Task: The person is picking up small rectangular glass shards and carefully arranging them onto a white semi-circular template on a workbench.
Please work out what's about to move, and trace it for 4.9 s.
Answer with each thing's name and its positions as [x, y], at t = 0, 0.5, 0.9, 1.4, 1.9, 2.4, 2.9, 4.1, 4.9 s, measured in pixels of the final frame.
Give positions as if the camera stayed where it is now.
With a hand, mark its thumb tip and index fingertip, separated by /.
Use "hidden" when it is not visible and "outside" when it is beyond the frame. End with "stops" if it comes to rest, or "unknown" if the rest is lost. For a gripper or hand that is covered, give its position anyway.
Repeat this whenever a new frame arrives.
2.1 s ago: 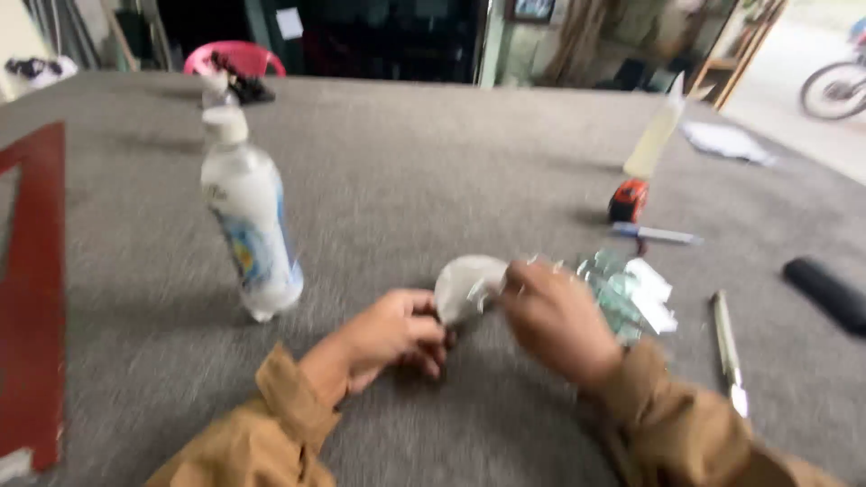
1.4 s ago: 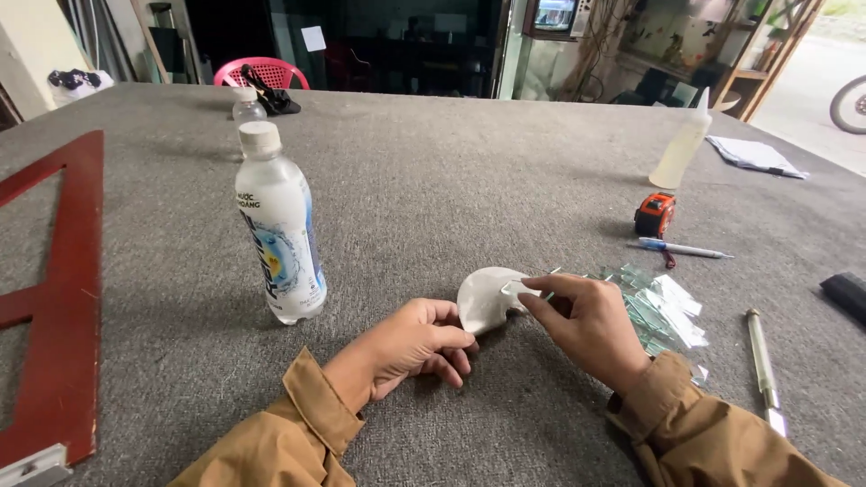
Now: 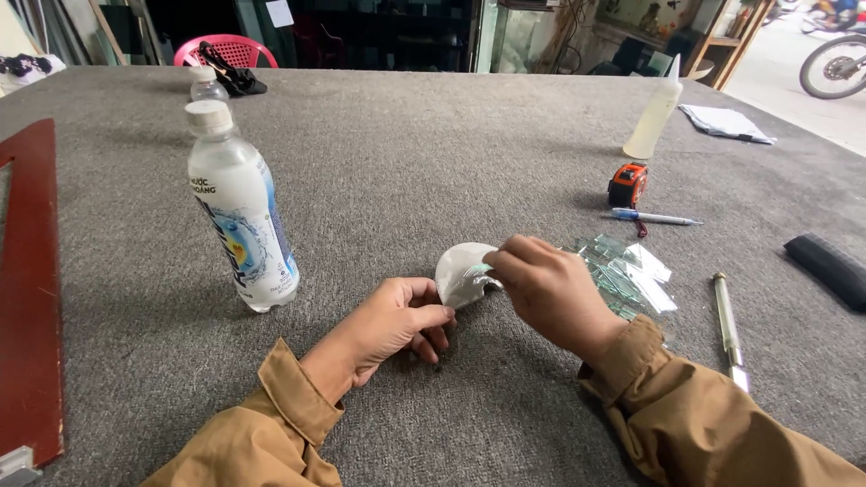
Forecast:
white semi-circular stone: [464, 271] [459, 271] [472, 273] [464, 271] [467, 270] [437, 266] [423, 251] [447, 268] [451, 269]
small rectangular glass piece: [480, 273] [466, 282] [517, 226] [477, 272] [460, 295] [526, 237] [536, 255] [460, 276] [487, 258]
left hand: [458, 315]/[457, 314] [457, 316]/[453, 318] [459, 314]/[453, 319] [455, 312]/[454, 313] [451, 306]/[448, 312] [394, 261]/[398, 277] [395, 260]/[392, 280] [426, 286]/[427, 309] [431, 285]/[427, 303]
right hand: [494, 264]/[490, 268] [491, 270]/[479, 285] [516, 236]/[513, 236] [495, 281]/[482, 273] [481, 307]/[470, 299] [532, 237]/[522, 244] [542, 218]/[528, 242] [480, 286]/[477, 290] [485, 264]/[482, 245]

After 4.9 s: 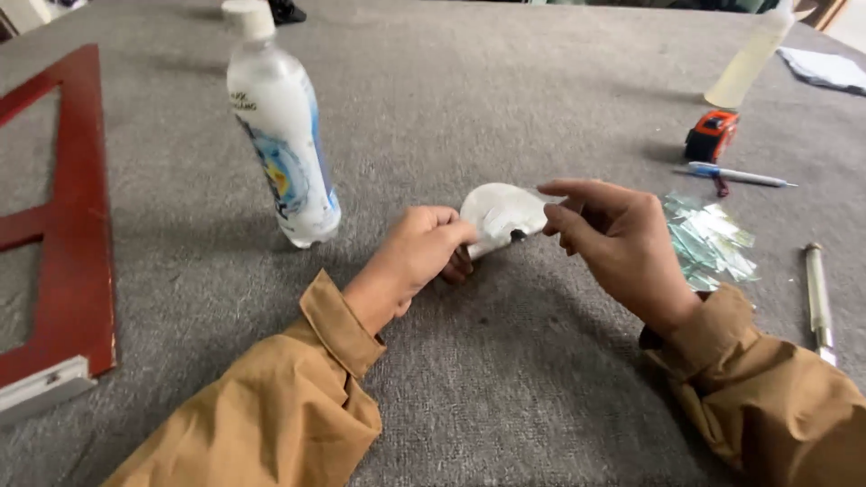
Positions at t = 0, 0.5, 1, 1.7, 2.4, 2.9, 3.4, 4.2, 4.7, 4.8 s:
small rectangular glass piece: [544, 206] [494, 239] [515, 221] [541, 205] [560, 195] [560, 198] [560, 198] [501, 190] [471, 187] [473, 192]
left hand: [477, 231]/[471, 251] [464, 226]/[467, 250] [475, 230]/[478, 248] [520, 227]/[486, 180] [510, 218]/[490, 194] [506, 207]/[491, 219] outside [548, 206]/[534, 188] [478, 167]/[462, 165] [465, 157]/[444, 163]
right hand: [542, 212]/[541, 190] [507, 247]/[496, 239] [534, 246]/[530, 226] [580, 198]/[555, 213] [577, 190]/[570, 194] [771, 77]/[776, 84] [839, 60]/[829, 58] [605, 249]/[614, 231] [601, 251]/[610, 234] [599, 252]/[611, 232]

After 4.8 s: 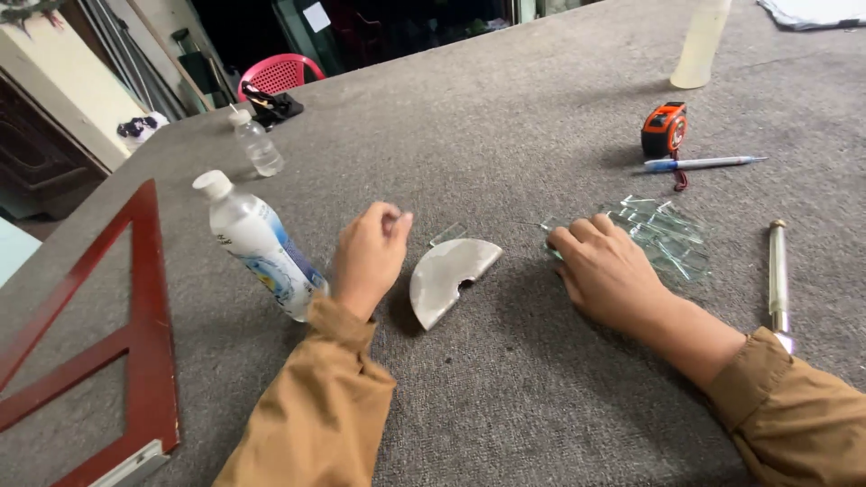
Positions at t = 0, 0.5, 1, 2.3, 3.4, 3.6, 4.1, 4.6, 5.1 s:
small rectangular glass piece: hidden hidden hidden [457, 305] [476, 283] [476, 276] [462, 292] [494, 256] [482, 279]
left hand: [413, 220]/[402, 226] [434, 297]/[435, 290] [449, 287]/[461, 288] [451, 284]/[468, 285] [444, 267]/[467, 281] [437, 267]/[459, 276] [442, 265]/[468, 270] [443, 263]/[470, 272] [439, 263]/[468, 281]
right hand: [559, 269]/[566, 249] [559, 260]/[564, 240] [570, 243]/[565, 229] [476, 292]/[464, 293] [499, 274]/[487, 284] [495, 277]/[487, 284] [491, 282]/[472, 288] [504, 262]/[491, 241] [497, 289]/[489, 258]

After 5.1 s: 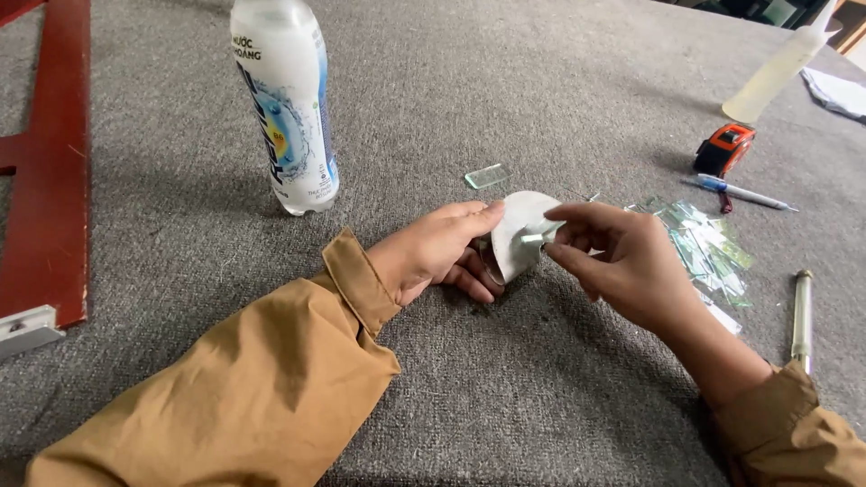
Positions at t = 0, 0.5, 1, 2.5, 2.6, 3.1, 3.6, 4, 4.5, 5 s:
white semi-circular stone: [521, 230] [526, 227] [520, 224] [527, 220] [518, 222] [524, 227] [515, 205] [524, 226] [526, 226] [519, 219]
small rectangular glass piece: [537, 238] [509, 261] [517, 254] [537, 228] [513, 249] [512, 261] [537, 204] [551, 230] [549, 223] [539, 223]
left hand: [502, 202]/[512, 234] [503, 199]/[511, 237] [500, 204]/[507, 223] [501, 196]/[512, 217] [500, 194]/[511, 216] [488, 194]/[503, 230] [488, 191]/[504, 234] [488, 191]/[511, 231] [491, 192]/[510, 227] [490, 195]/[506, 233]
right hand: [554, 254]/[552, 217] [554, 245]/[525, 250] [554, 244]/[534, 249] [560, 234]/[544, 234] [551, 243]/[531, 247] [553, 234]/[534, 239] [559, 225]/[558, 236] [567, 232]/[563, 223] [565, 238]/[558, 246] [553, 256]/[563, 271]

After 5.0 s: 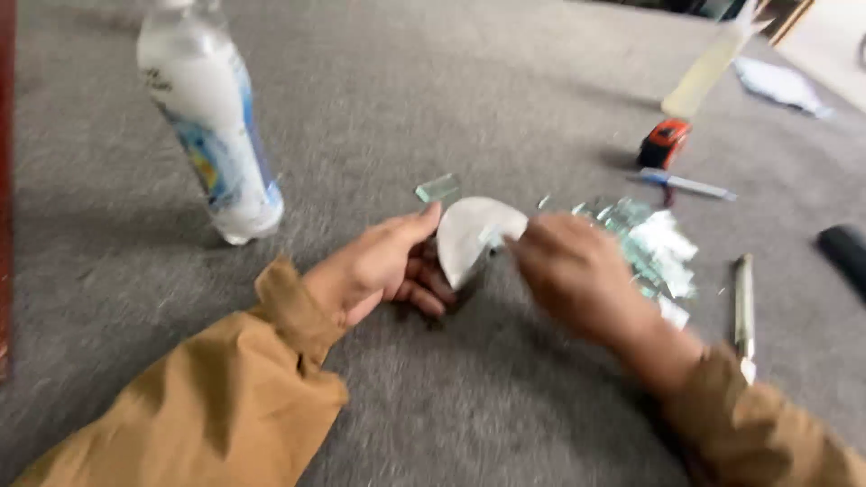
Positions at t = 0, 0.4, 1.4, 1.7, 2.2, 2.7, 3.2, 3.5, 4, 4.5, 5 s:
white semi-circular stone: [475, 234] [476, 233] [479, 239] [478, 239] [482, 239] [465, 233] [468, 229] [500, 232] [475, 228] [480, 243] [478, 240]
small rectangular glass piece: [492, 238] [483, 251] [508, 235] [478, 257] [474, 268] [487, 231] [476, 247] [491, 273] [499, 226] [515, 239] [490, 245]
left hand: [444, 213]/[465, 248] [444, 214]/[462, 245] [445, 208]/[467, 238] [449, 208]/[473, 239] [447, 209]/[466, 235] [446, 212]/[466, 240] [448, 213]/[469, 242] [461, 210]/[480, 242] [451, 212]/[466, 240] stops
right hand: [507, 270]/[519, 283] [518, 273]/[516, 274] [513, 239]/[512, 231] [510, 249]/[487, 257] [508, 256]/[492, 256] [515, 249]/[503, 249] [507, 260]/[488, 259] [536, 255]/[508, 258] [519, 247]/[503, 245] [516, 248]/[506, 219] [516, 240]/[504, 245]

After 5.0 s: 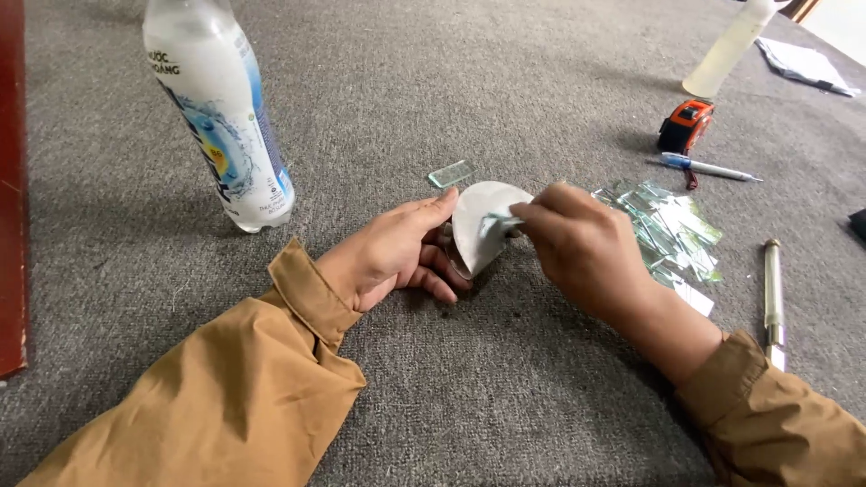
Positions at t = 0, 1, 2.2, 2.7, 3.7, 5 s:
small rectangular glass piece: [498, 225] [494, 228] [491, 236] [481, 245] [487, 223] [514, 215]
left hand: [454, 191]/[479, 221] [451, 191]/[475, 222] [459, 189]/[477, 217] [444, 194]/[470, 239] [455, 190]/[474, 224] [452, 189]/[476, 222]
right hand: [525, 219]/[512, 224] [526, 224]/[505, 227] [536, 248]/[508, 245] [526, 270]/[498, 226] [529, 260]/[495, 236] [522, 237]/[520, 217]

